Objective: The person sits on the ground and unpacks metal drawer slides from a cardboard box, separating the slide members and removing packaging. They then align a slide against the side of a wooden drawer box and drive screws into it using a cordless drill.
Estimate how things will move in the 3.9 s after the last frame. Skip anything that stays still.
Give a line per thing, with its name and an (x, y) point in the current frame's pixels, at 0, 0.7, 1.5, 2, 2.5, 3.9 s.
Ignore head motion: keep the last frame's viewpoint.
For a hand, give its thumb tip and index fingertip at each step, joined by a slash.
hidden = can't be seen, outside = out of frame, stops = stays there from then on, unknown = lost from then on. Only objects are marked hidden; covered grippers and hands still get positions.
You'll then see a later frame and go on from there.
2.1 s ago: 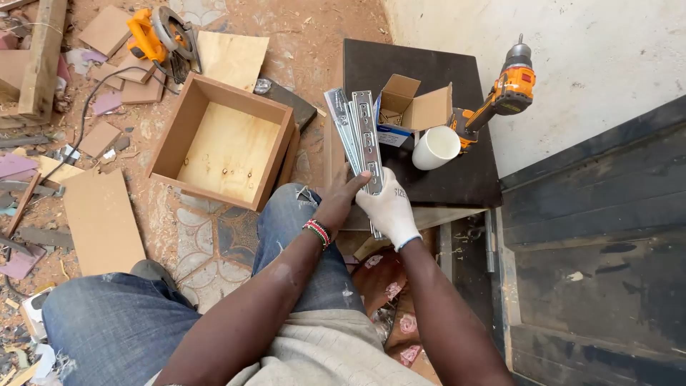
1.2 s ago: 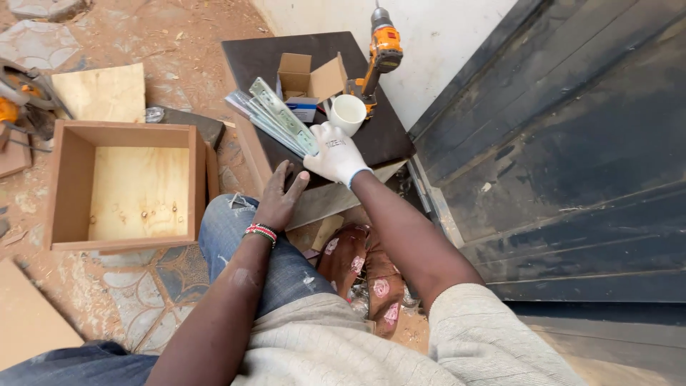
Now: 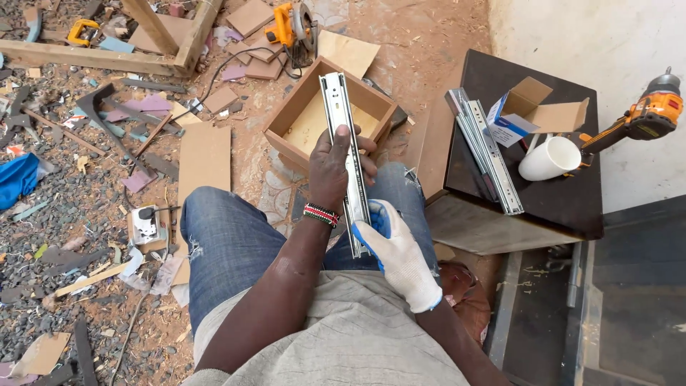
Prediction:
metal drawer slide (outer channel): (346, 164) (445, 128) (407, 179) (393, 195) (326, 217) (266, 190)
narrow inner slide rail: hidden hidden hidden hidden (478, 184) (441, 214)
left hand: (335, 127)/(351, 130) (427, 149)/(428, 183) (345, 200)/(346, 189) (389, 226)/(397, 165) (401, 217)/(390, 191) (366, 219)/(370, 197)
right hand: (354, 224)/(361, 205) (423, 179)/(424, 170) (634, 128)/(590, 130) (604, 151)/(560, 171) (556, 165)/(523, 136) (445, 206)/(434, 210)

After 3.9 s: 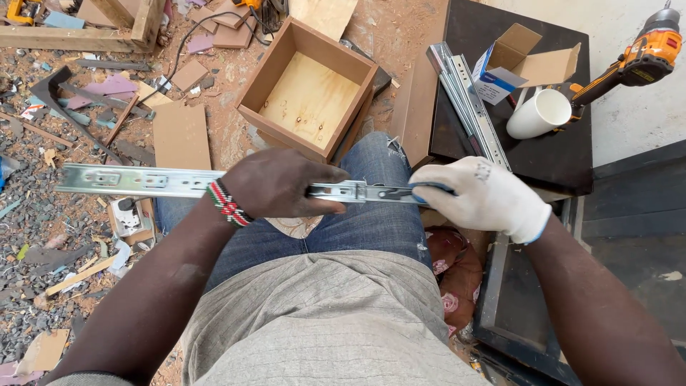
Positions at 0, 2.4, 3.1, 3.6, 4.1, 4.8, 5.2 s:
metal drawer slide (outer channel): (220, 184) (566, 171) (556, 155) (578, 171) (554, 165) stops
narrow inner slide rail: (418, 194) (569, 191) (567, 162) (594, 169) (545, 207) (448, 175) (428, 156)
left hand: (337, 206)/(341, 180) outside outside unknown
right hand: (422, 185)/(411, 190) (549, 173)/(568, 201) (542, 156)/(556, 188) (573, 170)/(584, 200) (537, 194)/(548, 196) (470, 199)/(469, 186) (450, 157)/(472, 156)

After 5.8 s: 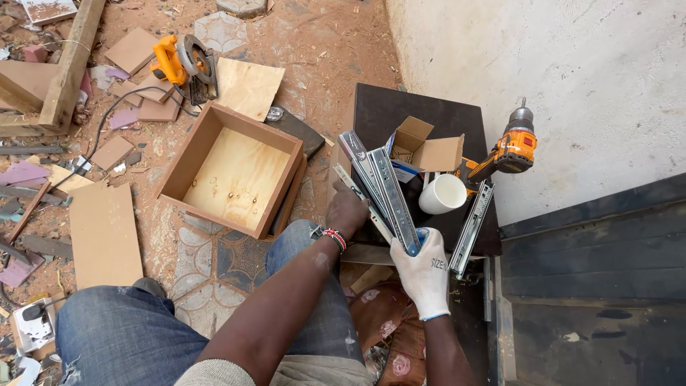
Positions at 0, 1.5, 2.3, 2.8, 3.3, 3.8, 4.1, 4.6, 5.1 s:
metal drawer slide (outer channel): (396, 202) (74, 366) outside outside outside outside (58, 381) (43, 280) (70, 353)
narrow inner slide rail: (367, 207) (348, 233) stops
narrow inner slide rail: hidden hidden (233, 271) (258, 299) (220, 335) (237, 336) (306, 287) (381, 207) (369, 196)
left hand: (365, 200)/(339, 189) (160, 288)/(167, 321) outside (103, 367)/(99, 338) (119, 366)/(113, 341) (117, 363)/(113, 340) (94, 376)/(85, 347) (58, 325)/(59, 328) (92, 364)/(75, 287)
right hand: (393, 241)/(414, 239) (208, 224)/(215, 228) (293, 217)/(297, 217) (304, 271)/(308, 262) (223, 338)/(237, 327) (239, 322)/(261, 323) (328, 283)/(324, 277) (396, 214)/(396, 210) (374, 197)/(380, 193)

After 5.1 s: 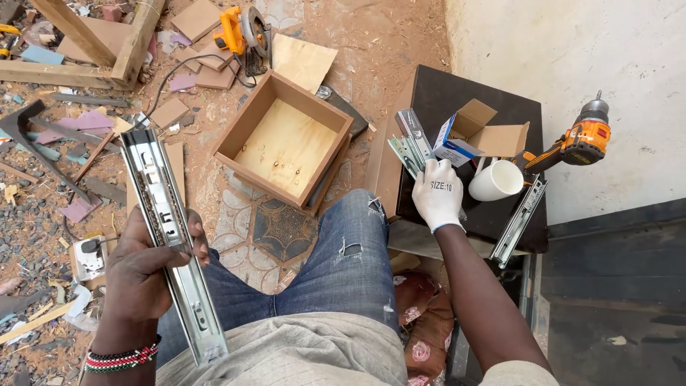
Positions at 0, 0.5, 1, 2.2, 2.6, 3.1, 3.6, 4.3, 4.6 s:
metal drawer slide (outer channel): (175, 244) (236, 251) (408, 217) (514, 230) stops
packaged pair of drawer slides: (420, 148) (420, 148) (420, 148) (420, 148) (429, 159) (339, 189) (233, 223) (250, 201) (251, 206)
narrow inner slide rail: (420, 172) (427, 173) (431, 189) stops
left hand: (180, 263)/(174, 196) (222, 208)/(234, 194) (387, 237)/(388, 192) (317, 220)/(326, 215) (315, 221)/(324, 216) (282, 198)/(310, 189) (177, 189)/(215, 179) (217, 172)/(243, 175) (223, 175)/(247, 178)
right hand: (423, 175)/(429, 172) (424, 180)/(424, 175) (390, 275)/(419, 247) (435, 194)/(450, 183) (435, 187)/(452, 183) (359, 238)/(371, 223) (474, 105)/(472, 106) (461, 134)/(460, 138) (461, 138)/(462, 143)

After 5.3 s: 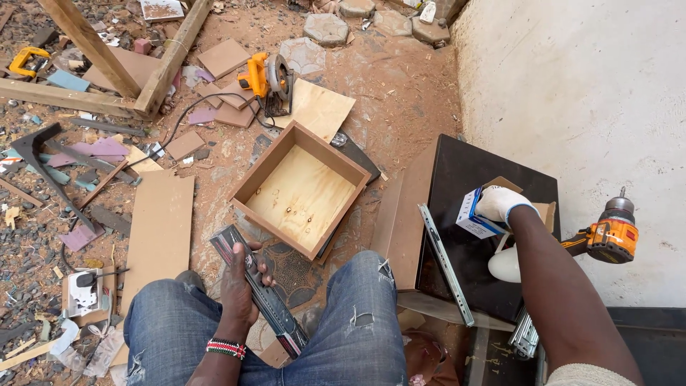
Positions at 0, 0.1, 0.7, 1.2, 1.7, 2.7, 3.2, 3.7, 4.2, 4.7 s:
packaged pair of drawer slides: (260, 293) (260, 292) (257, 299) (222, 314) (248, 362) (251, 357) (260, 352) (238, 356) (240, 334) (244, 320)
left hand: (236, 246)/(258, 244) (236, 246)/(258, 244) (236, 252)/(248, 249) (161, 251)/(200, 241) (229, 282)/(247, 296) (237, 277)/(262, 290) (248, 272)/(266, 286) (206, 296)/(239, 272) (248, 306)/(240, 294) (236, 278)/(236, 283)
right hand: (484, 208)/(484, 212) (486, 209)/(485, 207) (512, 207)/(512, 197) (391, 268)/(379, 275) (257, 300)/(258, 294) (243, 335)/(245, 332) (252, 340)/(256, 347) outside outside outside

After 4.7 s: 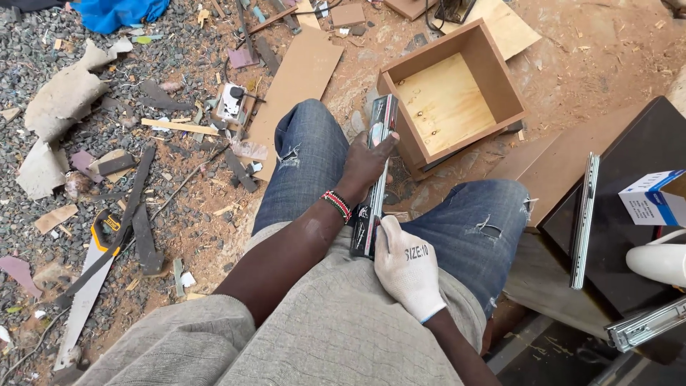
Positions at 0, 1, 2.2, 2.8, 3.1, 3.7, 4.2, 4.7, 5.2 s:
packaged pair of drawer slides: (374, 176) (356, 127) (356, 129) (360, 132) (365, 137) (384, 135) (379, 127) (369, 128) (348, 123)
clear plastic wrapper: hidden hidden hidden hidden hidden (403, 169) (410, 171) (408, 171) (482, 163)
left hand: (393, 133)/(382, 142) (371, 80)/(363, 94) (346, 81)/(363, 97) (335, 83)/(365, 93) (370, 93)/(367, 105) (384, 104)/(396, 129) (386, 110)/(397, 122) (386, 119)/(391, 108) (343, 87)/(356, 103)
right hand: (378, 236)/(379, 242) (362, 176)/(368, 185) (378, 179)/(373, 170) (380, 162)/(375, 178) (388, 163)/(387, 180) (418, 146)/(417, 166) (441, 144)/(436, 166) (437, 148)/(433, 171) (514, 156)/(497, 170)

